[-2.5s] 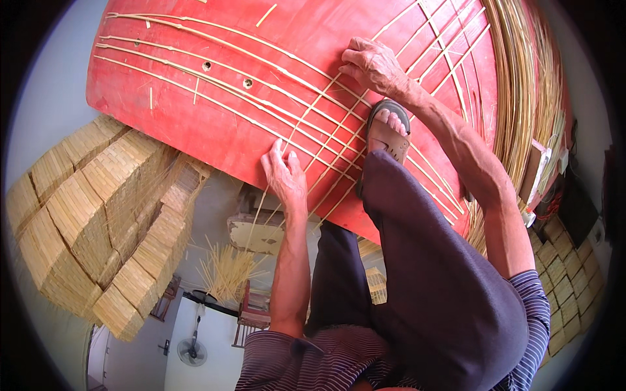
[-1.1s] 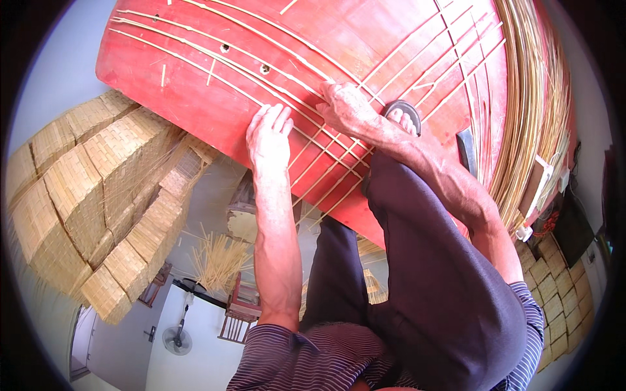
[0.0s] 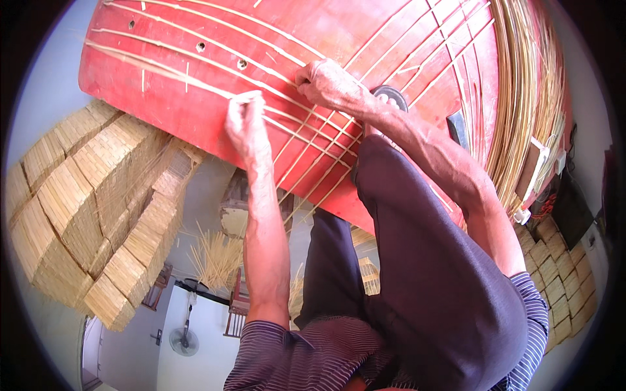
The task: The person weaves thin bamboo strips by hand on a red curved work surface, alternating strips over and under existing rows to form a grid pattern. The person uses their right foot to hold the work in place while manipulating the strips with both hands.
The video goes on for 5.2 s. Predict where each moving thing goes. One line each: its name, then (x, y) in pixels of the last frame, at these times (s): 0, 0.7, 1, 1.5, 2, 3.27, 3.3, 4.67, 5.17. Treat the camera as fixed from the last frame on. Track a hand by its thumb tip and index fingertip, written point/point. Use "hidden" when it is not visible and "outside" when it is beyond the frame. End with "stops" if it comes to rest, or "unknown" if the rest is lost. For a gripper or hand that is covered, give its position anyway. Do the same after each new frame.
short thin bamboo strip: hidden (531, 125) (531, 125) (531, 125) (531, 125) (509, 137) (509, 138) (519, 143) (534, 142)
long knotted bamboo strip: (259, 115) (259, 118) (262, 112) (263, 116) (277, 124) (277, 122) (277, 123) stops
long knotted bamboo strip: (283, 96) (282, 107) (296, 104) (295, 110) (306, 115) (299, 115) stops
long knotted bamboo strip: (289, 81) (311, 80) (327, 83) (325, 87) (333, 93) (326, 94) stops
long knotted bamboo strip: (301, 64) (329, 55) (387, 79) stops
long knotted bamboo strip: (319, 54) (304, 52) (321, 59) (334, 67) (344, 73) (345, 73) (345, 73) (348, 73) (352, 74)
left hand: (255, 97)/(254, 94) (186, 66)/(238, 37) (216, 45)/(255, 29) (211, 47)/(249, 29) (212, 43)/(251, 29) stops
right hand: (302, 85)/(305, 85) (310, 58)/(311, 55) (320, 64)/(322, 56) (482, 142)/(483, 141) (500, 144)/(499, 144) (468, 132)/(470, 133) (469, 132)/(471, 133) (475, 112)/(475, 109) (486, 103)/(486, 105)

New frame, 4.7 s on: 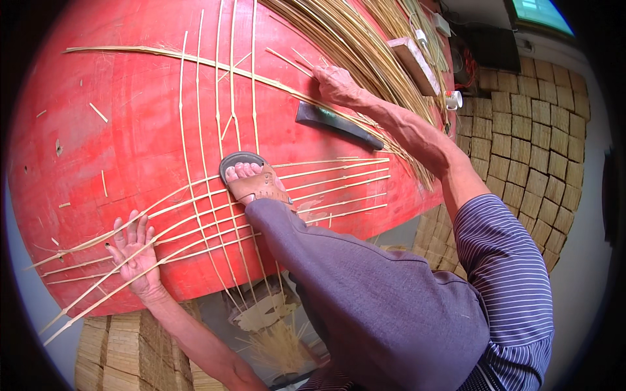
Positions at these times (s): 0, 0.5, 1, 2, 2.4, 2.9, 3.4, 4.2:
short thin bamboo strip: (337, 92) (336, 82) (228, 147) (154, 210) (160, 203) (163, 205) (159, 203) (166, 223)
long knotted bamboo strip: (191, 255) (189, 254) (181, 262) (174, 262) stops
long knotted bamboo strip: (191, 245) (191, 244) (180, 254) (169, 239) stops
long knotted bamboo strip: (188, 218) (189, 217) (174, 229) (166, 226) stops
long knotted bamboo strip: (190, 185) (192, 183) (175, 197) (159, 193) stops
left hand: (108, 249)/(119, 217) (109, 248)/(119, 218) (113, 250)/(120, 214) (164, 289)/(164, 274) (172, 289)/(170, 275) (179, 296)/(178, 283) (188, 273)/(188, 269) (204, 250)/(189, 247)
right hand: (321, 82)/(320, 79) (320, 67)/(322, 69) (145, 156)/(144, 151) (155, 137)/(155, 136) (151, 133)/(150, 130) (157, 141)/(155, 137) (156, 148)/(154, 143) (174, 171)/(170, 168)

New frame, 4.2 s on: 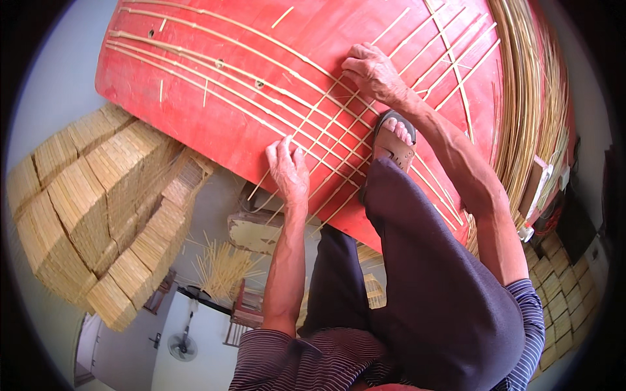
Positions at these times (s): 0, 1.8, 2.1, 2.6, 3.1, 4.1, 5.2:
short thin bamboo strip: (322, 100) (319, 107) (321, 106) (322, 105) (323, 104) (311, 121) (329, 96)
left hand: (299, 148)/(290, 134) (308, 156)/(300, 150) (316, 148)/(307, 152) (312, 146)/(304, 149) stops
right hand: (348, 72)/(349, 67) (366, 89)/(366, 83) (356, 117)/(359, 113) (352, 125)/(350, 122) (358, 110)/(361, 105) (337, 130)/(338, 127) (433, 151)/(434, 159)

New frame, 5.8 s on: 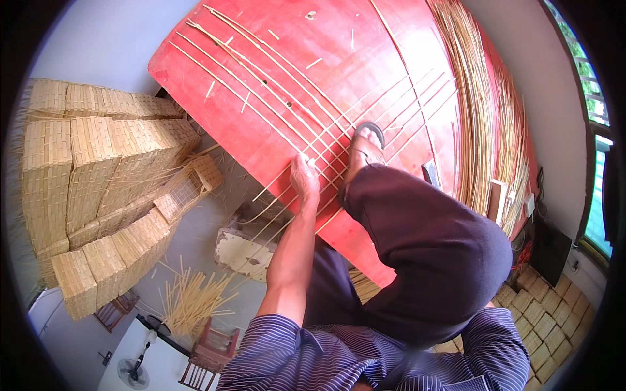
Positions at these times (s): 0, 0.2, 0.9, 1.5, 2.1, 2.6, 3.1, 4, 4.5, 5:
short thin bamboo strip: (326, 131) (304, 153) hidden hidden hidden hidden hidden hidden hidden hidden
long knotted bamboo strip: (289, 142) (289, 142) (289, 142) (257, 101) (299, 100) (295, 102) stops
long knotted bamboo strip: (296, 132) (296, 132) (296, 132) (266, 100) (302, 103) (295, 110) (296, 115) (291, 120) (287, 123) (287, 126)
long knotted bamboo strip: (324, 109) (324, 109) (324, 109) (301, 83) (322, 89) (320, 87) (322, 92) (319, 96) (318, 99) (317, 101)
left hand: (312, 160)/(306, 159) (310, 159)/(304, 160) (265, 123)/(262, 125) (271, 107)/(271, 108) (240, 77)/(274, 70) (270, 75)/(284, 72) (265, 73)/(283, 71) stops
right hand: (417, 238)/(419, 245) (409, 223)/(412, 230) (307, 116)/(311, 112) (302, 116)/(297, 116) (322, 101)/(323, 97) (353, 108)/(355, 101) (435, 159)/(438, 160) (433, 151)/(434, 152) (468, 153)/(471, 156) (470, 139)/(471, 143)

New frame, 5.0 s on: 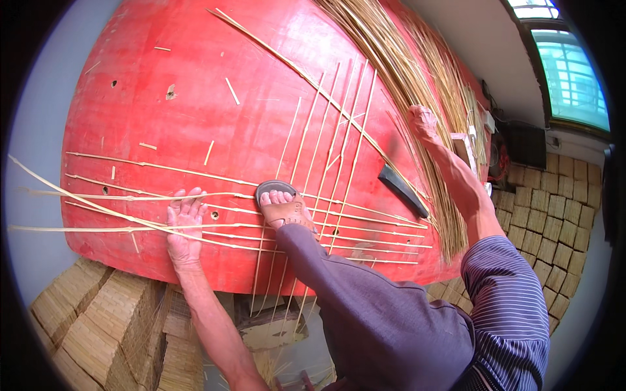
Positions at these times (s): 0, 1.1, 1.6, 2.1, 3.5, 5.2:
longer bamboo cross strip: hidden (212, 185) (213, 188) (226, 181) (225, 189) (243, 193)
long knotted bamboo strip: (225, 236) (221, 235) (221, 235) (221, 235) (221, 235) (236, 244)
left hand: (167, 209)/(182, 189) (169, 270)/(172, 258) (185, 268)/(187, 257) (208, 283)/(209, 272) (223, 249)/(209, 240) (221, 223)/(219, 214)
right hand: (407, 111)/(410, 114) (254, 129)/(260, 125) (220, 166)/(230, 154) (241, 139)/(241, 130) (231, 169)/(232, 163) (249, 171)/(249, 160)

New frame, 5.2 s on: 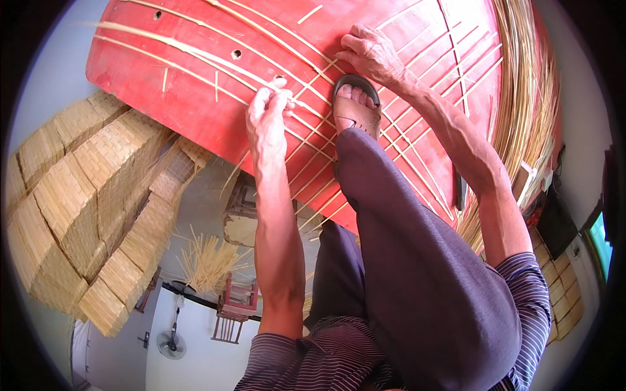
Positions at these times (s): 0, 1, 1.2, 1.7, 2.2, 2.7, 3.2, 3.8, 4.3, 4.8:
longer bamboo cross strip: (321, 74) (321, 92) (320, 94) (321, 96) (315, 103) stops
long knotted bamboo strip: (296, 118) (281, 104) stops
long knotted bamboo strip: (303, 106) (295, 100) (295, 100) (295, 100) (295, 100) (295, 100) (280, 88) (280, 84) (295, 82) (291, 87)
long knotted bamboo strip: (309, 87) (309, 87) (309, 87) (309, 87) (309, 87) (293, 79) (283, 73) (290, 65) (310, 69) (305, 74)
long knotted bamboo strip: (317, 69) (317, 69) (317, 69) (317, 69) (317, 69) (317, 69) (317, 69) (317, 69) (306, 53) (305, 68)
left hand: (282, 91)/(283, 83) (305, 133)/(295, 115) (306, 132)/(295, 116) (309, 130)/(299, 119) (249, 102)/(241, 98) (244, 80)/(236, 82) (256, 83)/(251, 78) (245, 53)/(252, 44) (196, 35)/(248, 18) (202, 34)/(249, 26)
right hand: (341, 58)/(348, 47) (350, 66)/(356, 55) (350, 66)/(357, 56) (350, 66)/(355, 54) (316, 69)/(322, 69) (291, 76)/(299, 75) (296, 82)/(294, 82) (309, 56)/(313, 54) (306, 56)/(306, 56) (465, 108)/(465, 108)

